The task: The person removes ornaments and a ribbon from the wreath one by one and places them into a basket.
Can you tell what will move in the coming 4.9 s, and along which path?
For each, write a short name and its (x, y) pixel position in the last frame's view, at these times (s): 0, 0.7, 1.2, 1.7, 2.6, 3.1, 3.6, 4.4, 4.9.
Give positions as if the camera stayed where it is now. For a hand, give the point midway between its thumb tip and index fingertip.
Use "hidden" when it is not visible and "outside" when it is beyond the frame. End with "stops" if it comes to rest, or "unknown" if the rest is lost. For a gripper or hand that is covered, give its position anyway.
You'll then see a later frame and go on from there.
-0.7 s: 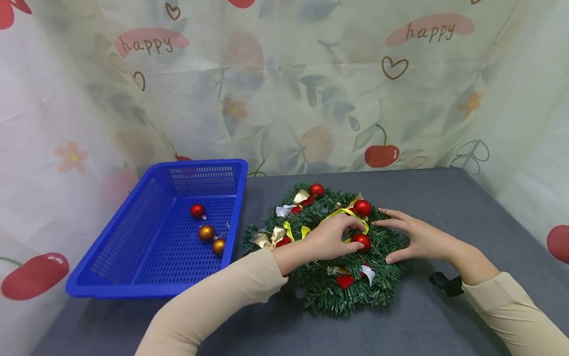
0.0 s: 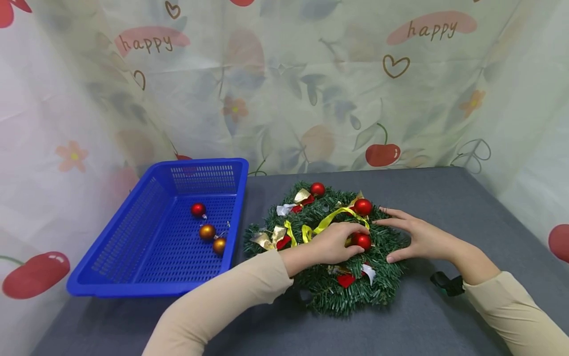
red bauble ornament: (362, 241) (358, 247) (350, 250) (339, 244) (321, 231) (308, 228) (290, 217) (262, 205) (247, 198)
left hand: (364, 239) (361, 245) (353, 247) (342, 243) (325, 230) (311, 226) (295, 216) (267, 203) (252, 197)

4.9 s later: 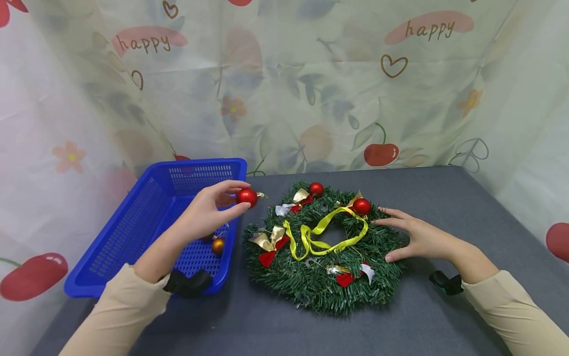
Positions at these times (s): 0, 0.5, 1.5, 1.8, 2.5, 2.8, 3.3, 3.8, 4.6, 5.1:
red bauble ornament: (246, 198) (230, 194) (218, 196) (213, 197) (201, 210) (202, 213) (203, 217) (221, 227) stops
left hand: (251, 197) (236, 193) (222, 194) (219, 196) (207, 210) (207, 213) (209, 216) (210, 210) (276, 207) (320, 220)

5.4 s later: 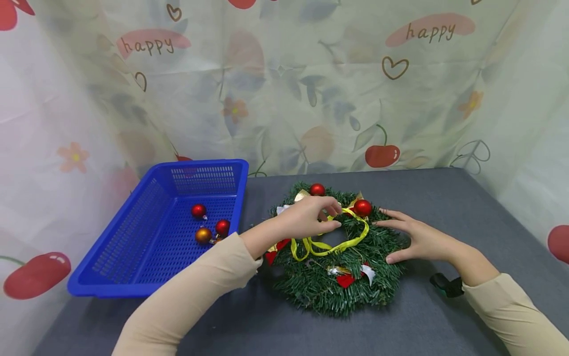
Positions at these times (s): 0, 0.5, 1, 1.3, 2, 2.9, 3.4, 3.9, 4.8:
red bauble ornament: (363, 208) (363, 208) (363, 208) (363, 208) (358, 202) (359, 201) (355, 202) (348, 208) (321, 208)
left hand: (339, 218) (358, 206) (365, 204) (365, 208) (360, 202) (361, 202) (357, 203) (349, 208) (323, 207)

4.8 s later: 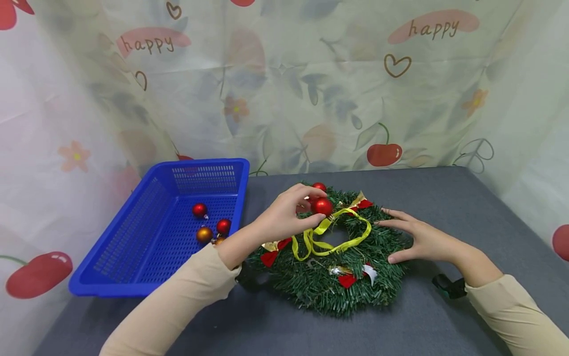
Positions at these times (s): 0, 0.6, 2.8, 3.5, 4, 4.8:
red bauble ornament: (323, 208) (304, 207) (221, 179) (207, 188) (208, 199) (211, 216)
left hand: (324, 207) (307, 205) (226, 178) (212, 187) (213, 199) (217, 216)

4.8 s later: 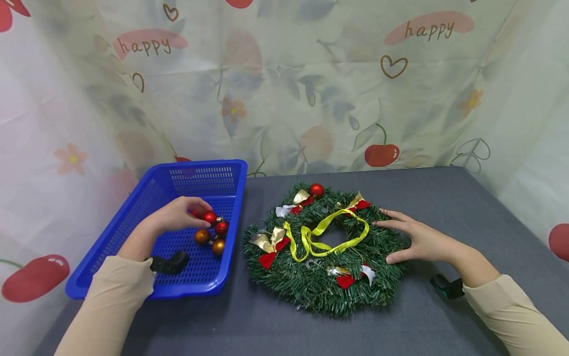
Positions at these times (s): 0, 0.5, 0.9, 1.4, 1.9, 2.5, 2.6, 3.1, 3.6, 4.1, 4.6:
red bauble ornament: (209, 218) (212, 240) stops
left hand: (215, 217) (216, 212) (236, 198) (282, 193) (308, 194) (326, 182) (327, 183) (326, 188) (320, 189) (321, 186) (316, 183)

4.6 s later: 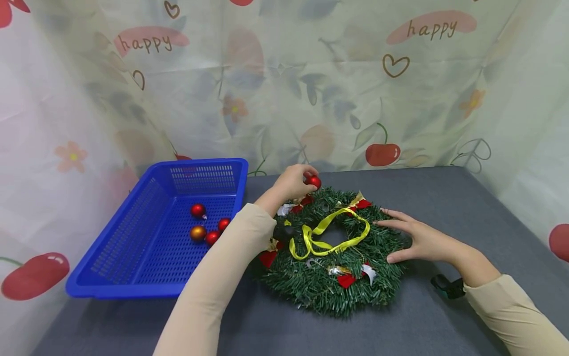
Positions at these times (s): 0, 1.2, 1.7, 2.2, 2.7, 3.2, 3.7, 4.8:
red bauble ornament: (313, 183) (302, 181) (295, 185) (282, 186) (268, 186) (251, 184) (239, 184) (219, 194)
left hand: (317, 182) (305, 181) (298, 185) (285, 185) (270, 185) (256, 182) (243, 182) (223, 192)

